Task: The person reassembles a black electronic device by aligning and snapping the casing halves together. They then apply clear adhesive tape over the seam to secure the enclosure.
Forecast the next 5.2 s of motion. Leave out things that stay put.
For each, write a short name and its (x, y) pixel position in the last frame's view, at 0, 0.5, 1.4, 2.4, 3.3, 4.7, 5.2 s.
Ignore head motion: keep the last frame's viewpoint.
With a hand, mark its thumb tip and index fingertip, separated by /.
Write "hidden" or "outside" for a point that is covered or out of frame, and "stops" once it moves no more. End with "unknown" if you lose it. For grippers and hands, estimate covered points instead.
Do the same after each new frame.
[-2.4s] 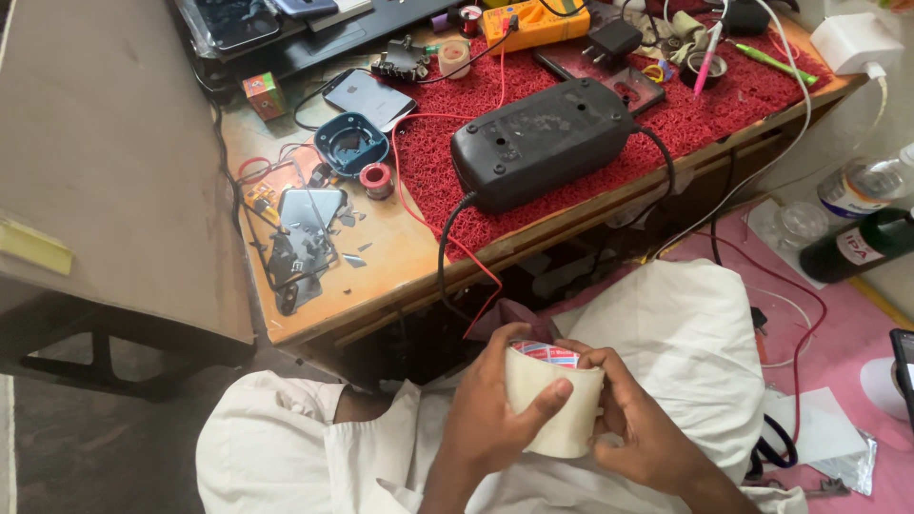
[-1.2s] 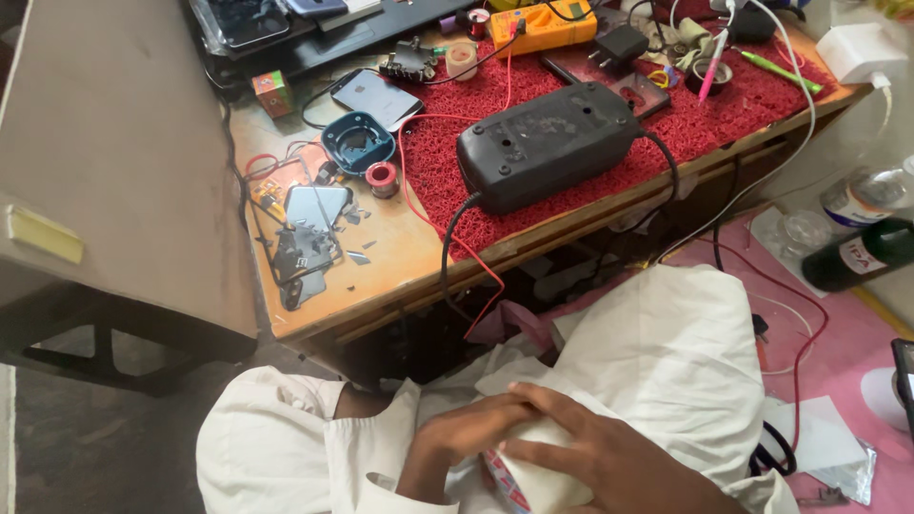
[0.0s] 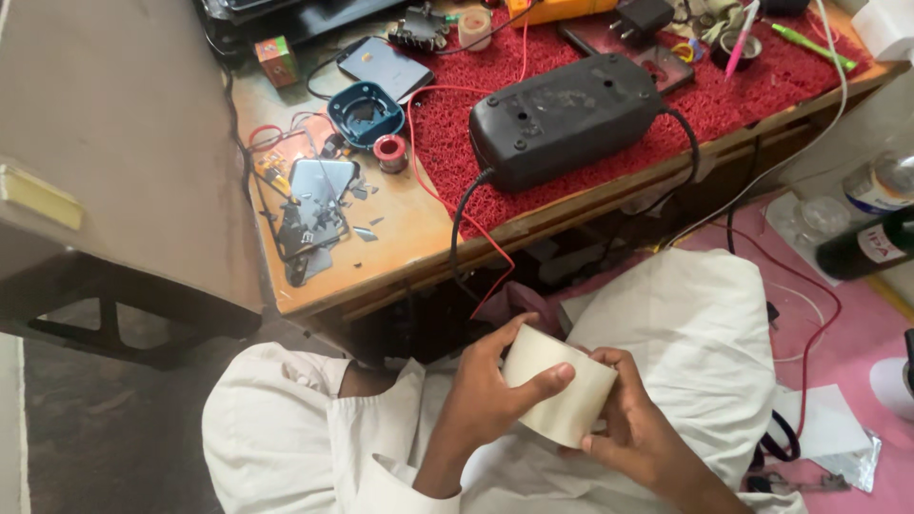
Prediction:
roll of clear adhesive tape: (558, 387) (553, 388) (554, 389) (590, 356) (626, 386) (620, 228) (615, 230)
left hand: (564, 376)/(537, 322) (561, 376)/(535, 320) (516, 329)/(543, 357) (562, 395)/(549, 388) (581, 367)/(562, 372) (558, 109)/(508, 75) (572, 118)/(583, 81)
right hand: (586, 443)/(585, 361) (586, 456)/(579, 376) (593, 445)/(579, 372) (604, 413)/(617, 356) (647, 431)/(628, 370) (635, 185)/(606, 209) (634, 192)/(607, 215)

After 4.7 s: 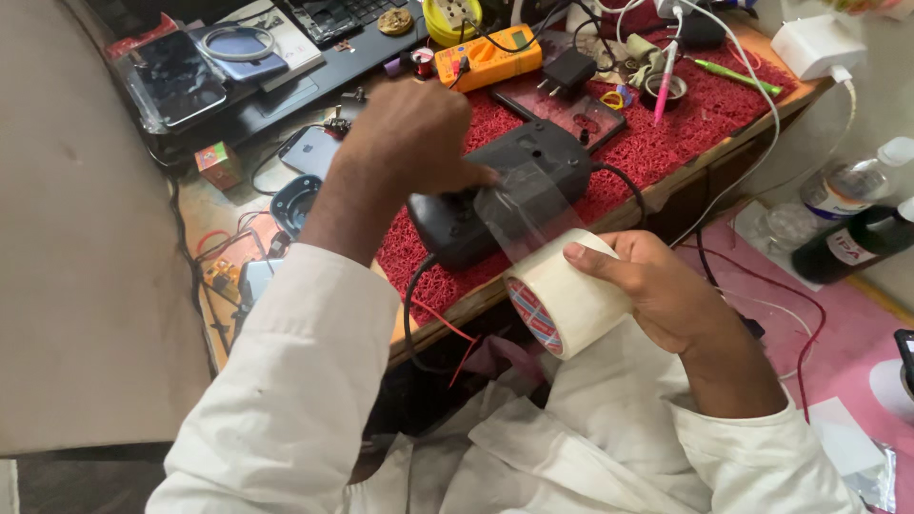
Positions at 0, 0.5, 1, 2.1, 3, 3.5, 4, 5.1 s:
roll of clear adhesive tape: (568, 293) (565, 294) (567, 287) (570, 301) (602, 344) (574, 310) (555, 328) (527, 245)
black electronic device with cables: (500, 191) (501, 193) (500, 172) (522, 180) (523, 218) (503, 204) (504, 215) (469, 190)
left hand: (488, 181)/(434, 156) (504, 189)/(511, 148) (568, 127)/(542, 74) (534, 267)/(540, 139) (484, 306)/(513, 169) (470, 277)/(479, 193) (458, 269)/(459, 202) (403, 175)/(419, 156)
right hand: (574, 251)/(553, 272) (575, 256)/(556, 277) (583, 261)/(562, 271) (577, 275)/(560, 289) (625, 339)/(600, 336) (594, 295)/(573, 296) (553, 294)/(544, 311) (544, 239)/(529, 236)

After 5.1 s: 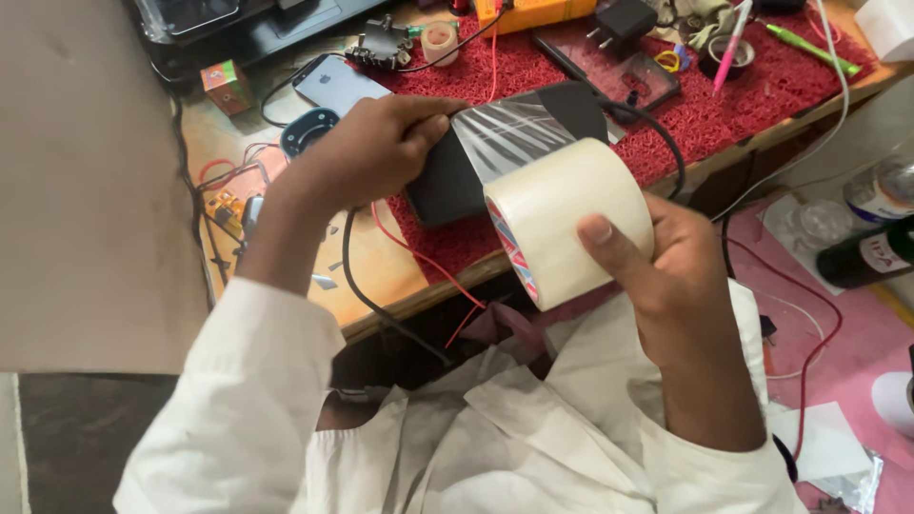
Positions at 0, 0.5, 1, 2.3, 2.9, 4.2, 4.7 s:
roll of clear adhesive tape: (568, 224) (558, 298) (555, 276) (542, 338) (596, 356) (582, 303) (587, 276)
black electronic device with cables: (507, 153) (523, 187) (526, 161) (526, 166) (529, 175) (522, 162) (525, 178)
left hand: (438, 128)/(456, 108) (445, 128)/(447, 132) (577, 73)/(555, 54) (530, 199)/(519, 116) (478, 266)/(523, 135) (486, 224)/(461, 172) (486, 195)/(504, 125)
right hand: (591, 222)/(570, 213) (558, 263)/(545, 258) (560, 257)/(545, 254) (554, 292)/(539, 300) (609, 337)/(592, 332) (610, 309)/(596, 288) (612, 292)/(601, 282)

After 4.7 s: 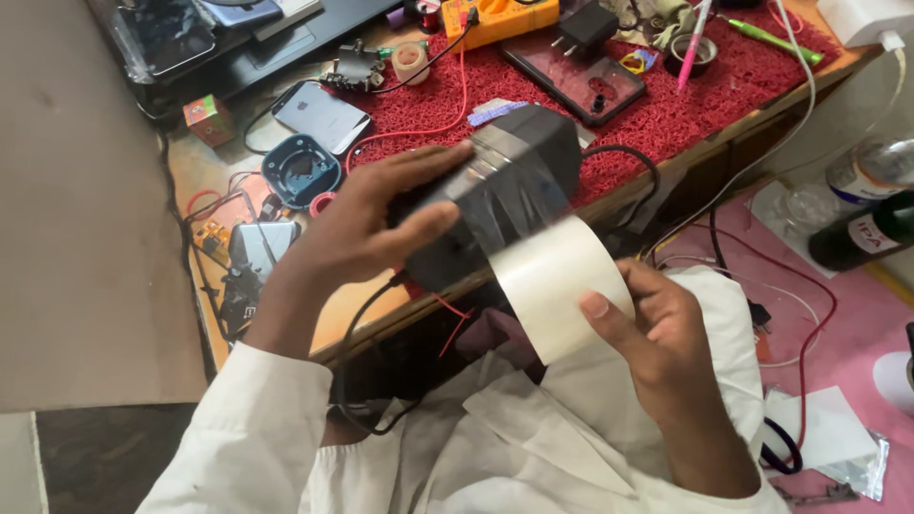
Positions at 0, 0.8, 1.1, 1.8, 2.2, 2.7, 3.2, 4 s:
roll of clear adhesive tape: (561, 288) (525, 276) (525, 264) (541, 278) (537, 276) (534, 280) (543, 275) (544, 283)
black electronic device with cables: (490, 197) (465, 184) (467, 173) (476, 170) (471, 158) (469, 153) (475, 155) (490, 166)
left hand: (452, 217)/(468, 146) (398, 148)/(402, 166) (399, 144)/(412, 126) (529, 84)/(498, 126) (529, 69)/(490, 117) (515, 92)/(467, 118) (505, 81)/(469, 136) (480, 121)/(475, 122)
right hand: (585, 303)/(577, 294) (536, 263)/(531, 249) (540, 258)/(531, 246) (552, 266)/(543, 261) (552, 283)/(541, 277) (552, 282)/(539, 267) (570, 291)/(561, 273) (567, 303)/(569, 279)

